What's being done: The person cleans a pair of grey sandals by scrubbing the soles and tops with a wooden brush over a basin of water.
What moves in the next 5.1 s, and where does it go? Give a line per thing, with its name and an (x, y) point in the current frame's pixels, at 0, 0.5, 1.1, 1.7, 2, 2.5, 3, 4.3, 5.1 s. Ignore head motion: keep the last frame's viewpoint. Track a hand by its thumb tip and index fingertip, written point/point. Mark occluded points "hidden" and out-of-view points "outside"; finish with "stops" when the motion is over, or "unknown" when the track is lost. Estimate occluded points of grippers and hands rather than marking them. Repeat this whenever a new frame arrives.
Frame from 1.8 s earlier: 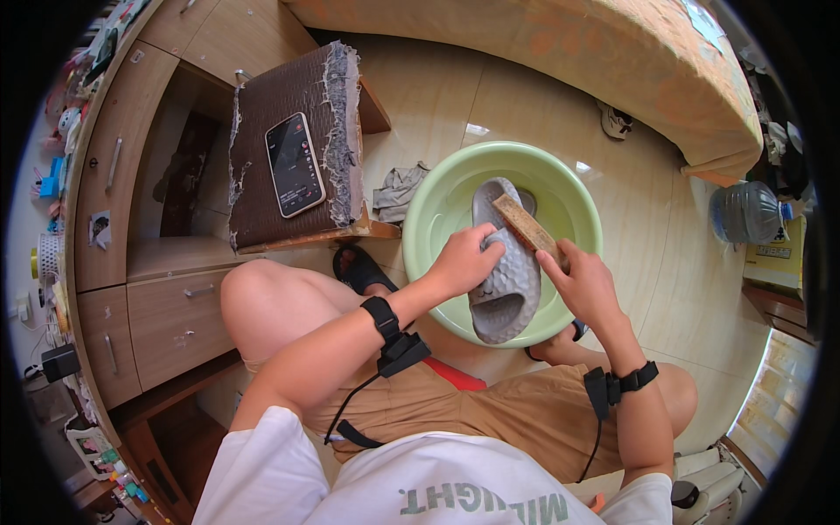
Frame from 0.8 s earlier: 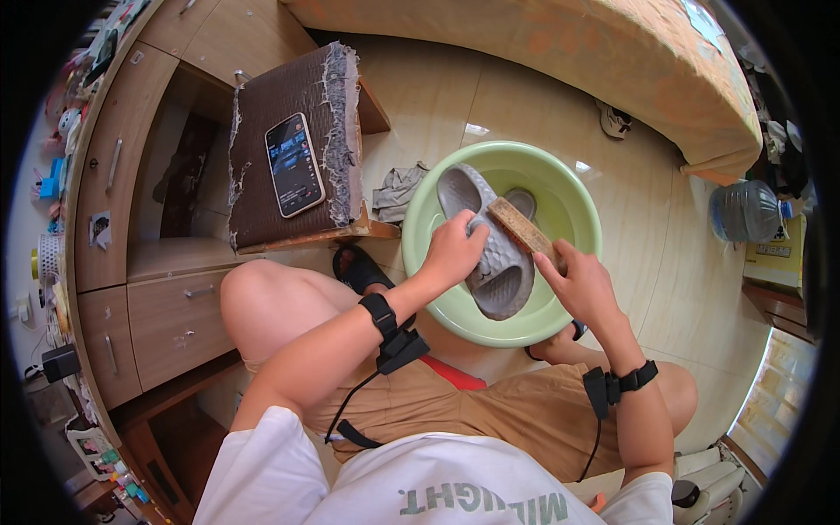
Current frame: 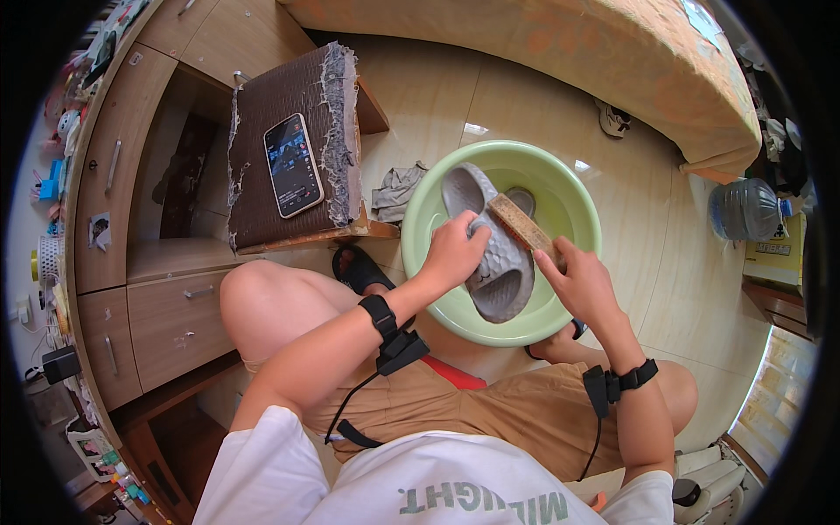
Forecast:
grey sandal: (491, 244) (503, 254) (488, 242) (506, 265) (487, 246) (502, 258) (502, 255) (493, 250) (490, 246)
left hand: (485, 228)/(481, 227) (499, 239)/(496, 238) (484, 226)/(480, 224) (501, 246)/(499, 246) (480, 226)/(478, 228) (494, 238)/(492, 239) (496, 239)/(493, 240) (488, 233)/(484, 229) (486, 230)/(482, 228)

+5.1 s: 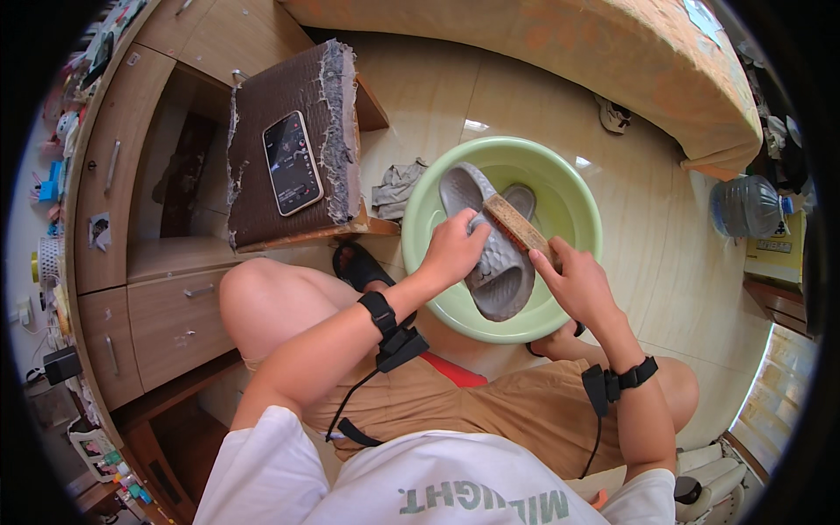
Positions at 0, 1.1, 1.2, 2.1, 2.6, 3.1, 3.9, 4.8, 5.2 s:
grey sandal: (490, 243) (515, 228) (512, 229) (498, 222) (493, 220) (503, 231) (495, 221) (510, 234) (503, 230)
wooden scrub brush: (521, 230) (543, 200) (538, 200) (526, 206) stops
left hand: (486, 226)/(482, 224) (509, 209)/(505, 209) (507, 207)/(502, 210) (492, 199)/(487, 203) (492, 201)/(487, 203) (501, 212)/(496, 212) (491, 205)/(486, 202) (504, 216)/(500, 213) (499, 211)/(495, 209)
right hand: (534, 253)/(550, 259) (560, 224)/(577, 236) (556, 221)/(573, 233) (545, 228)/(558, 238) stops

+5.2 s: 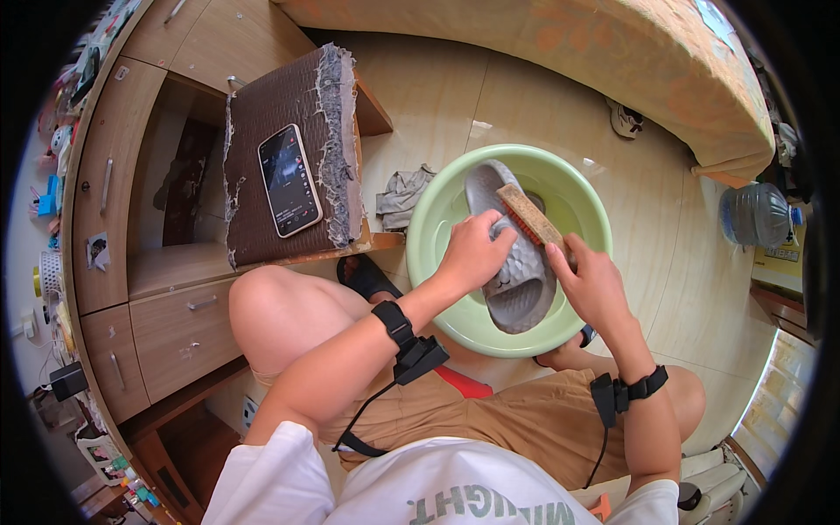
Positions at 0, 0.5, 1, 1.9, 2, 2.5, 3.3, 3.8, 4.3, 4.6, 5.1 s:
grey sandal: (512, 248) (507, 244) (514, 246) (500, 239) (506, 240) (518, 250) (520, 251) (515, 249) (511, 251) (513, 251) (525, 264)
wooden scrub brush: (534, 220) (533, 225) (541, 218) (532, 230) (540, 223) (553, 215) (553, 215) (553, 216) (547, 221) (547, 215) (556, 204)
left hand: (508, 230)/(503, 225) (501, 223)/(493, 220) (511, 229)/(505, 223) (494, 219)/(489, 220) (498, 220)/(495, 221) (512, 230)/(508, 231) (514, 234)/(511, 231) (510, 228)/(506, 227) (501, 225)/(497, 232) (501, 220)/(494, 237) (517, 231)/(508, 250)
right hand: (551, 247)/(566, 257) (548, 251)/(564, 264) (556, 244)/(573, 259) (550, 253)/(567, 270) (555, 248)/(571, 266) (565, 239)/(580, 259) (564, 239)/(580, 260) (563, 241)/(580, 262) (561, 245)/(577, 264) (561, 241)/(577, 262) (569, 233)/(584, 255)

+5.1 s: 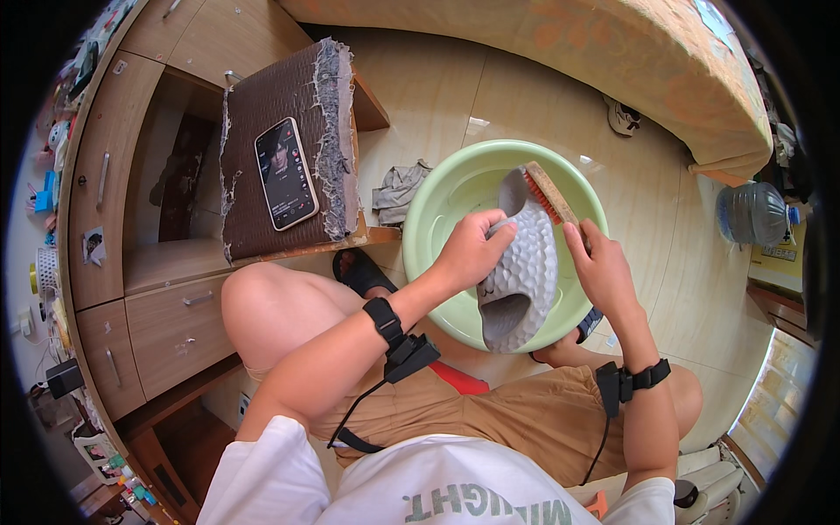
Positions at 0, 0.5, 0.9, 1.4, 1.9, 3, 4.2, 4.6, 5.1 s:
grey sandal: (521, 259) (514, 254) (512, 252) (515, 253) (504, 241) (502, 232) stops
wooden scrub brush: (553, 198) (547, 205) (545, 203) (561, 190) (540, 201) (529, 205) stops
left hand: (513, 225)/(505, 244) (507, 218)/(497, 237) (495, 202)/(481, 232) (494, 202)/(512, 224) (470, 193)/(492, 199) (457, 191)/(484, 192) stops
right hand: (566, 228)/(581, 249) (563, 232)/(578, 254) (562, 233)/(575, 255) (574, 219)/(581, 248) (560, 234)/(570, 262) (550, 236)/(548, 268) (552, 234)/(558, 262) stops

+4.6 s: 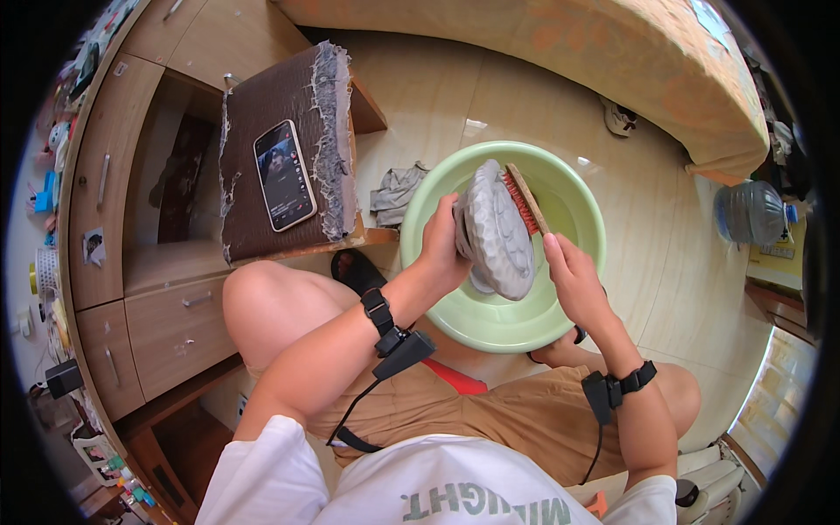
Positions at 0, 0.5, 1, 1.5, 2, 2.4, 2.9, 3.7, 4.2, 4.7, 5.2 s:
wooden scrub brush: (528, 203) (532, 207) (535, 205) (533, 206) (533, 203) (529, 202) (551, 194) (542, 202) (531, 199) (531, 201) (545, 196)
right hand: (545, 237)/(554, 264) (548, 234)/(559, 263) (551, 233)/(561, 263) (549, 235)/(559, 263) (548, 236)/(561, 263) (547, 237)/(560, 262) (563, 223)/(571, 253) (556, 231)/(566, 261) (548, 236)/(561, 263) (547, 237)/(560, 263) (560, 226)/(569, 256)

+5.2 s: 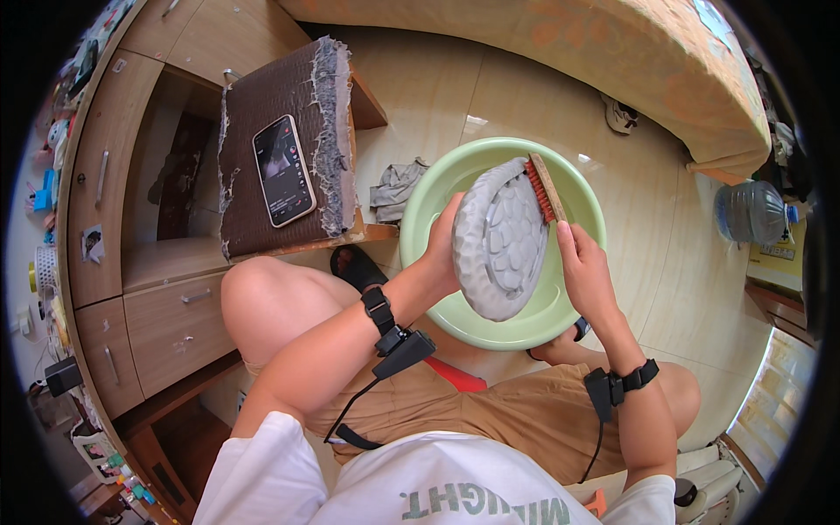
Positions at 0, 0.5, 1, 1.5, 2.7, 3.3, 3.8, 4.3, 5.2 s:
wooden scrub brush: (546, 193) (534, 200) (526, 201) (531, 198) hidden (536, 195) stops
left hand: (474, 192)/(511, 199) (461, 187)/(496, 188) (458, 186)/(490, 187) (460, 185)/(496, 185) (465, 186)/(500, 186) stops
right hand: (561, 223)/(569, 253) (549, 234)/(562, 262) stops

